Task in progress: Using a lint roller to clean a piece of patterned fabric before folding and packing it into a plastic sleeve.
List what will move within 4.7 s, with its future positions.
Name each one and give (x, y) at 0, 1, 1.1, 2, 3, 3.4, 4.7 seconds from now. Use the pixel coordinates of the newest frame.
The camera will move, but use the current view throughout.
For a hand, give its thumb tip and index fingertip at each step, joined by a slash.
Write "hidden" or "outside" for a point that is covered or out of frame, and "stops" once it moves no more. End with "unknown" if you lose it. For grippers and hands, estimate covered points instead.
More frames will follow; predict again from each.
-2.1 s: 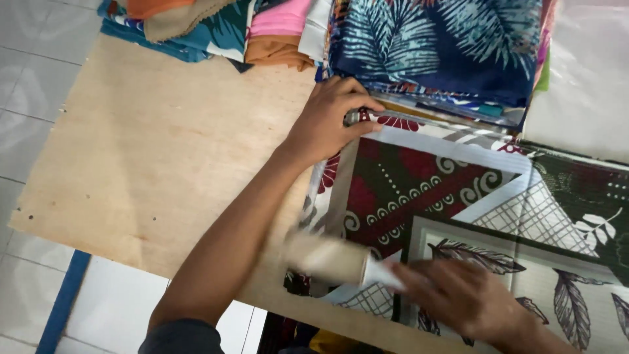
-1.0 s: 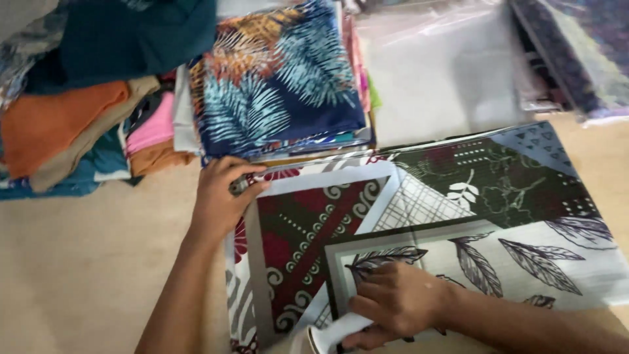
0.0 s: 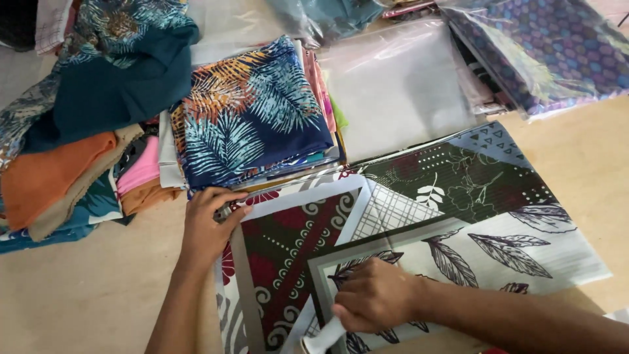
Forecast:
lint roller with white handle: (310, 346) (298, 327) (307, 345) (302, 328) (298, 317) (303, 328) (294, 294)
right hand: (331, 308)/(349, 309) (332, 285)/(354, 293) (336, 288)/(360, 298) (334, 273)/(354, 289) (336, 264)/(362, 283) (329, 272)/(357, 288) (342, 257)/(357, 277)

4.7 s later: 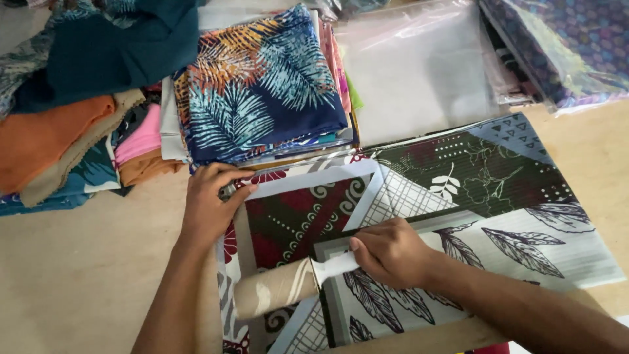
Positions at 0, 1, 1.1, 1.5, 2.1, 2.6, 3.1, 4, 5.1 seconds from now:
lint roller with white handle: (300, 278) (308, 313) (296, 283) (306, 321) (303, 309) (305, 309) (301, 298) (300, 325) (304, 322)
right hand: (352, 244)/(366, 265) (348, 263)/(365, 276) (350, 252)/(361, 269) (343, 272)/(358, 282) (346, 261)/(361, 272) (347, 265)/(362, 277) (351, 261)/(363, 276) (340, 282)/(357, 289) (341, 270)/(362, 282)

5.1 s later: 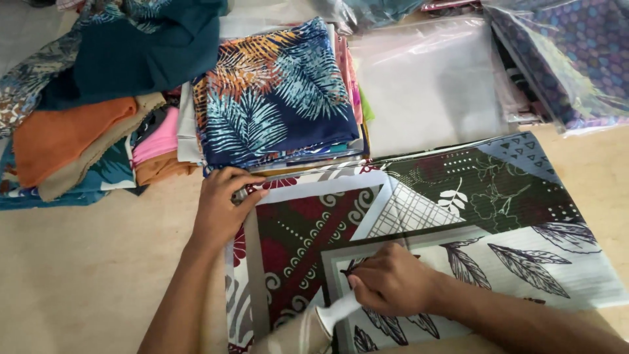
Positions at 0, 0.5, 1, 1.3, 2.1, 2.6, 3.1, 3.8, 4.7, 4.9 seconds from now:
lint roller with white handle: (312, 327) (306, 309) (306, 303) (307, 293) (303, 300) (302, 301) (303, 283) (306, 315) (301, 307) (310, 317)
right hand: (350, 278)/(370, 291) (349, 277)/(367, 293) (350, 275)/(369, 288) (357, 264)/(367, 281) (348, 282)/(362, 290) (348, 280)/(362, 291) (353, 263)/(364, 281) (348, 281)/(364, 291) (347, 280)/(362, 290) (355, 277)/(367, 291)

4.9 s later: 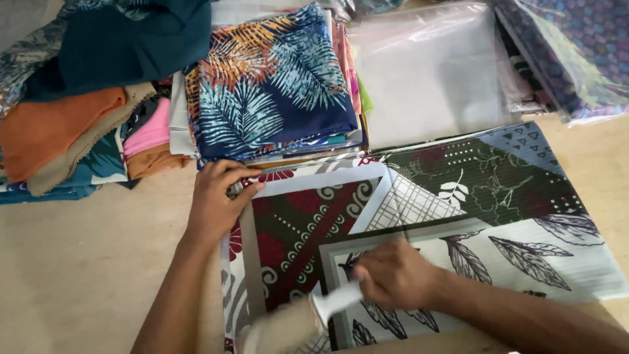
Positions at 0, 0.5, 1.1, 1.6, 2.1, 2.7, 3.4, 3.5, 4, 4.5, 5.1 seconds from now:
lint roller with white handle: (308, 314) (300, 294) (299, 292) (298, 295) (298, 300) (301, 319) (319, 346) (308, 333) (302, 341) (304, 344) (295, 310)
right hand: (354, 273)/(366, 287) (353, 263)/(367, 280) (351, 267)/(367, 281) (349, 265)/(367, 280) (347, 270)/(365, 284) (344, 286)/(361, 296) (345, 301)/(364, 306) (347, 288)/(362, 298) (337, 341)/(351, 308) (337, 337)/(348, 309) (334, 312)/(345, 293)

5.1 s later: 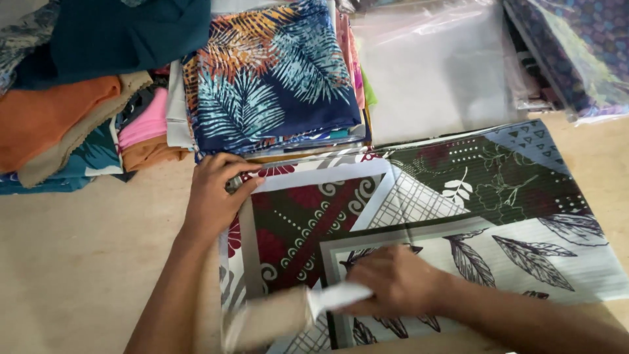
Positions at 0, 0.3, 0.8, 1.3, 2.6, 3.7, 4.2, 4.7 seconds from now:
lint roller with white handle: (297, 307) (301, 337) (302, 352) (298, 332) (297, 301) (295, 282) (295, 287) (293, 292)
right hand: (336, 309)/(348, 289) (333, 328)/(350, 308) (335, 343)/(351, 318) (333, 326)/(348, 304) (334, 307)/(346, 287) (334, 296)/(349, 281) (332, 300)/(350, 283) (330, 305)/(350, 287)

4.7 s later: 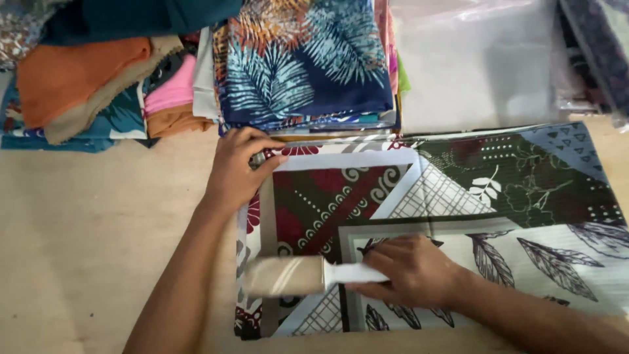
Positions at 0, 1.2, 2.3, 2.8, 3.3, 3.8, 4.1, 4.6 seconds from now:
lint roller with white handle: (313, 274) (437, 194) (390, 149) (421, 174) (401, 175) (385, 162) (388, 195) (388, 182)
left hand: (285, 156)/(285, 146) (469, 333)/(481, 327) (462, 318)/(472, 318) (468, 319)/(479, 321) (467, 321)/(479, 321) (471, 327)/(486, 323) stops
right hand: (349, 291)/(370, 275) (458, 194)/(466, 184) (413, 164)/(434, 150) (435, 168)/(452, 148) (427, 178)/(444, 160) (418, 176)/(421, 157) (424, 195)/(425, 176) (422, 190)/(421, 174)

